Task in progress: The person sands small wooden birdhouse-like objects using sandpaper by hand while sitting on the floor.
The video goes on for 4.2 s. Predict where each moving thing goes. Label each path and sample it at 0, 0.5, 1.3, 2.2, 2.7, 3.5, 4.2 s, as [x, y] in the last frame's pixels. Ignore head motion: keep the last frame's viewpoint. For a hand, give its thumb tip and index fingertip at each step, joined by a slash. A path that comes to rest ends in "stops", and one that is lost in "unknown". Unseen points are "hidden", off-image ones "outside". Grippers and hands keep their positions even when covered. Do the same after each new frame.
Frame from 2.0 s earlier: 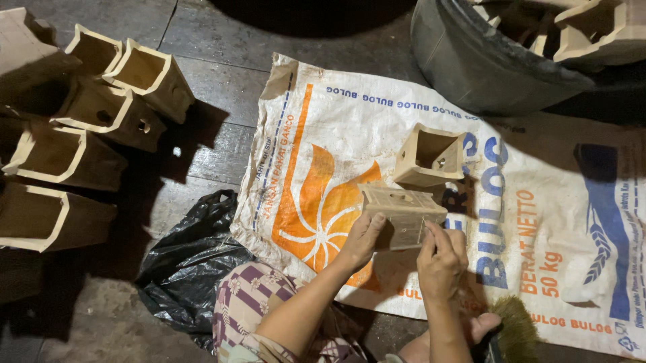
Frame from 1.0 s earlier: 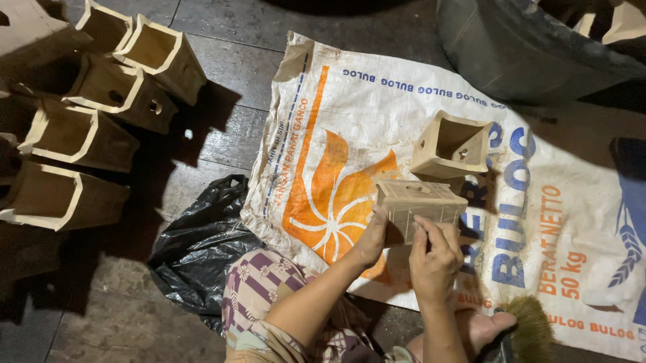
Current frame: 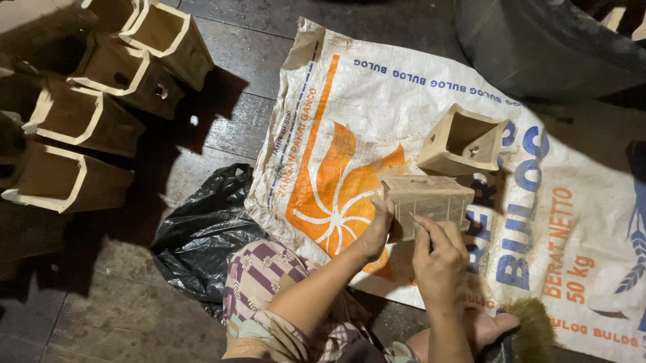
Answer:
small tapered wooden box with keyhole cutouts: [426, 204] [425, 203] [415, 215] [414, 212] [415, 210] [414, 209] [416, 205]
small piece of sandpaper: [413, 217] [403, 213] [435, 233] [403, 241] [401, 211] [427, 214] [446, 217]
left hand: [373, 200]/[393, 219] [385, 205]/[419, 201] [394, 183]/[412, 198] [402, 180]/[407, 191] [381, 174]/[412, 194] [421, 204]/[412, 198] [422, 203]/[411, 192]
right hand: [421, 228]/[419, 219] [415, 220]/[409, 211] [437, 241]/[438, 237] [405, 248]/[401, 244] [404, 218]/[401, 214] [403, 261]/[399, 258] [448, 223]/[447, 218]

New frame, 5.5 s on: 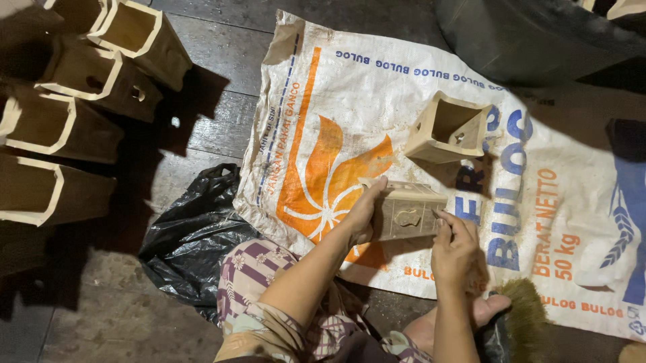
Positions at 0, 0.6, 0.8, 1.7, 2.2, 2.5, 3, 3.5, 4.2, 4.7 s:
small tapered wooden box with keyhole cutouts: [409, 211] [406, 205] [409, 205] [409, 204] [409, 204] [410, 201] [410, 200] [412, 204] [397, 201] [417, 211]
small piece of sandpaper: [436, 213] [426, 213] [422, 230] [395, 221] [395, 209] [390, 203] [383, 206] [405, 244] [429, 227] [415, 227]
left hand: [387, 179]/[402, 192] [394, 193]/[392, 190] [392, 190]/[393, 192] [378, 175]/[397, 186] [371, 169]/[398, 188] [373, 169]/[401, 189] [373, 168]/[401, 187] [409, 228]/[407, 214] [379, 181]/[378, 189] [381, 169]/[407, 188]
right hand: [442, 224]/[438, 215] [428, 223]/[421, 217] [426, 239]/[420, 231] [403, 233]/[395, 222] [401, 217]/[395, 208] [396, 211]/[390, 202] [391, 217]/[386, 210] [421, 254]/[412, 245] [431, 234]/[430, 227] [454, 203]/[452, 202]

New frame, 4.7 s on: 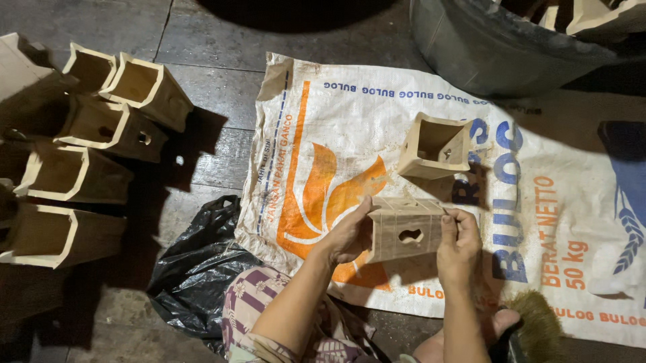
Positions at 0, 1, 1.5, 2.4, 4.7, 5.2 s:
small tapered wooden box with keyhole cutouts: [406, 228] [392, 206] [355, 173] [367, 94] stops
wider tapered wooden box with cutouts: [436, 146] [436, 146] [436, 146] [436, 146] [455, 136] [455, 98]
small tapered wooden box with keyhole cutouts: hidden hidden hidden hidden [375, 218] [432, 219]
small piece of sandpaper: [411, 244] [383, 245] [407, 260] [452, 286] hidden hidden
left hand: [368, 190]/[398, 206] [359, 189]/[381, 194] [354, 188]/[352, 171] [314, 167]/[307, 135] [364, 235]/[362, 196] [424, 251]/[428, 192]
right hand: [445, 217]/[443, 216] [394, 249]/[388, 242] [462, 280]/[455, 273] [465, 285]/[459, 288] [456, 176]/[452, 156] [448, 134]/[448, 137]

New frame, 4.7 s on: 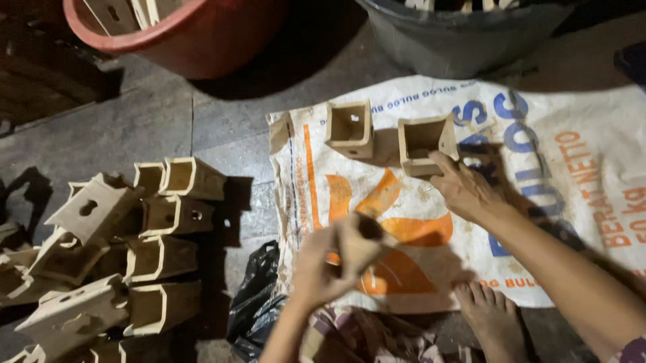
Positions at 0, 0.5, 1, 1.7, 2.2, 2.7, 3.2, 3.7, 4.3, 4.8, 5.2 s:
wider tapered wooden box with cutouts: [427, 144] [413, 113] [415, 119] stops
small tapered wooden box with keyhole cutouts: [358, 248] [430, 228] [416, 238] [420, 217] [416, 215] [415, 215] [417, 214] [416, 215] [416, 214] [413, 214] [413, 208]
small piece of sandpaper: hidden hidden [491, 214] [450, 208] [440, 202] [440, 206] [447, 211] [431, 206] [439, 222] [427, 222] [402, 216]
left hand: [353, 266]/[341, 232] [432, 260]/[418, 204] [368, 229]/[395, 249] [400, 202]/[403, 214] [394, 200]/[394, 209] [402, 200]/[404, 215] [399, 200]/[402, 216] [401, 204]/[403, 220] [401, 200]/[401, 216] [365, 194]/[385, 204] [374, 197]/[394, 202]
right hand: [443, 179]/[436, 160] [425, 142]/[425, 144] [493, 212]/[492, 212] [461, 217]/[455, 210] [447, 208]/[441, 201] [448, 222]/[441, 212] [458, 224]/[452, 219] [436, 215]/[430, 210] [445, 239]/[444, 240] [434, 230]/[428, 227] [414, 224]/[403, 221]

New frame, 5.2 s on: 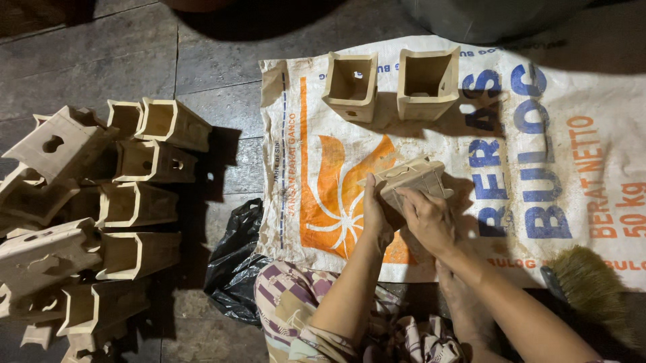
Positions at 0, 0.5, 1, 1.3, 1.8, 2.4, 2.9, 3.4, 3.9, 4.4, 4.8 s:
small piece of sandpaper: [398, 191] [401, 202] [408, 232] [397, 206] [386, 207] [400, 226] [409, 200] [396, 194] [409, 215] [471, 210] [472, 195]
left hand: [372, 168]/[390, 175] [375, 172]/[395, 173] [361, 171]/[390, 173] [345, 170]/[391, 172] [376, 177]/[399, 180] [378, 175]/[400, 180] [371, 179]/[389, 181] [377, 179]/[393, 182] [372, 177]/[391, 179] [401, 202]/[395, 195] [407, 208]/[401, 202]
right hand: [409, 200]/[398, 196] [407, 215]/[405, 215] [423, 251]/[421, 256] [405, 219]/[397, 213] [395, 214]/[388, 208] [406, 235]/[401, 239] [416, 211]/[408, 206] [404, 207]/[397, 200] [414, 229]/[409, 226] [479, 217]/[473, 213] [475, 197]/[473, 192]

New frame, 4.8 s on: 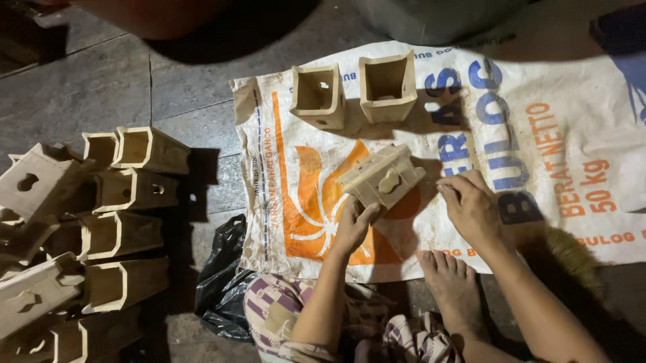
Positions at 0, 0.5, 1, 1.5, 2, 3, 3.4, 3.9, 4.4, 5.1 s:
small piece of sandpaper: [439, 185] [405, 174] [412, 188] [380, 188] [380, 189] [368, 196] [386, 219] [421, 169] [417, 170] [406, 175]
left hand: [380, 204]/[374, 199] [384, 207]/[378, 194] [368, 187]/[371, 195] [336, 180]/[358, 174] [344, 181]/[364, 173] [348, 178]/[373, 180] [356, 182]/[376, 189] [387, 177]/[384, 178] [381, 184]/[380, 186] [383, 187]/[382, 192]
right hand: [442, 187]/[440, 182] [411, 177]/[407, 173] [420, 196]/[415, 192] [387, 195]/[381, 190] [384, 196]/[380, 193] [375, 203]/[367, 198] [395, 225]/[387, 223] [431, 180]/[427, 173] [423, 176]/[419, 172] [414, 181]/[410, 175]

